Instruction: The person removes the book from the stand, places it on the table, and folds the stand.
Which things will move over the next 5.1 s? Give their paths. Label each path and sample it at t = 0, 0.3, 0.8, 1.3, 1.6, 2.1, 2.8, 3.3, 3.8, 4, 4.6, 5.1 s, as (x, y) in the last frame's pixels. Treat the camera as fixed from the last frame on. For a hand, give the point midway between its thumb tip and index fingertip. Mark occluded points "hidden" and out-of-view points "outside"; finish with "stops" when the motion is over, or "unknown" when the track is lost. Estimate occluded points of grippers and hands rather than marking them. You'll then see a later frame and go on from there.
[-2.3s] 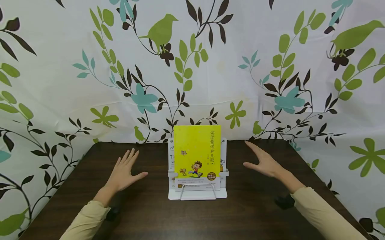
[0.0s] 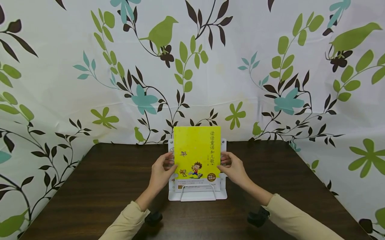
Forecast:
yellow children's book: (197, 159) (198, 158) (198, 159) (197, 159) (197, 159) (197, 159) (197, 154) (197, 148) (197, 141) (198, 141) (203, 142) (212, 150)
left hand: (172, 160) (173, 160) (173, 161) (173, 161) (173, 161) (173, 161) (173, 156) (172, 149) (172, 143) (173, 142) (178, 144) (187, 150)
right hand: (218, 161) (219, 161) (218, 161) (217, 161) (216, 162) (216, 162) (216, 157) (217, 150) (219, 144) (220, 143) (225, 143) (233, 148)

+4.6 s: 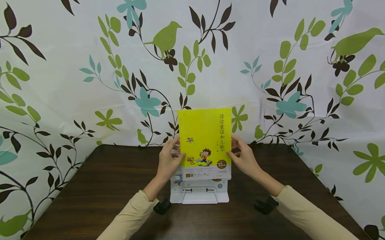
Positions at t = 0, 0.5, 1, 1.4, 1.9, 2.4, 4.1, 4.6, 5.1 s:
yellow children's book: (206, 144) (214, 153) (229, 163) (241, 169) (257, 177) (261, 187) (260, 195) stops
left hand: (181, 146) (189, 152) (204, 160) (218, 166) (233, 174) (240, 185) (244, 202) stops
right hand: (227, 145) (236, 150) (250, 159) (262, 165) (277, 177) (283, 187) (283, 194) stops

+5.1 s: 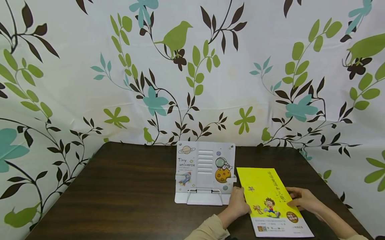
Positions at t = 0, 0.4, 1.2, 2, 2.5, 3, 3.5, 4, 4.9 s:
left hand: (251, 206) (250, 204) (247, 185) (188, 168) (174, 164) (176, 163) (176, 163) (174, 168) (176, 180)
right hand: (289, 200) (289, 199) (273, 177) (239, 166) (234, 166) (232, 166) (232, 165) (230, 162) (225, 157)

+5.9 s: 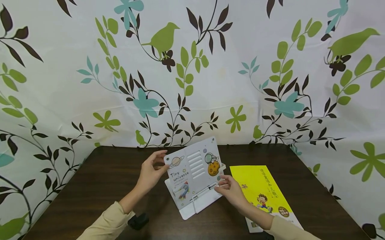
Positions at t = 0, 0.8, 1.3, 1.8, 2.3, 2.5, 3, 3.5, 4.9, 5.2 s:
left hand: (165, 160) (166, 162) (166, 162) (166, 163) (170, 169) (172, 172) (179, 177) (185, 181) (186, 183) (185, 185)
right hand: (216, 184) (207, 192) (205, 192) (205, 191) (208, 188) (208, 186) (208, 181) stops

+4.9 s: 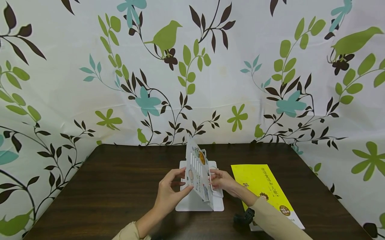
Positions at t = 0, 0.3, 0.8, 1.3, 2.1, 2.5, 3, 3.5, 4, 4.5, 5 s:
left hand: (188, 181) (187, 183) (177, 181) (178, 187) (181, 192) stops
right hand: (209, 179) (209, 179) (209, 172) (196, 184) (196, 185) (196, 185) (196, 185) (202, 184) stops

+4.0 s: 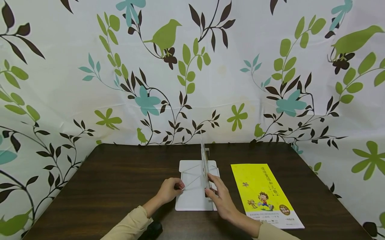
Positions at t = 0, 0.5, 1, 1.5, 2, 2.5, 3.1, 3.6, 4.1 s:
left hand: (181, 193) (181, 193) (181, 193) (182, 193) (183, 192) (179, 186) (186, 171) (189, 173) (184, 175)
right hand: (205, 182) (205, 182) (204, 183) (204, 183) (204, 183) (203, 183) (199, 184) (196, 185) (196, 189)

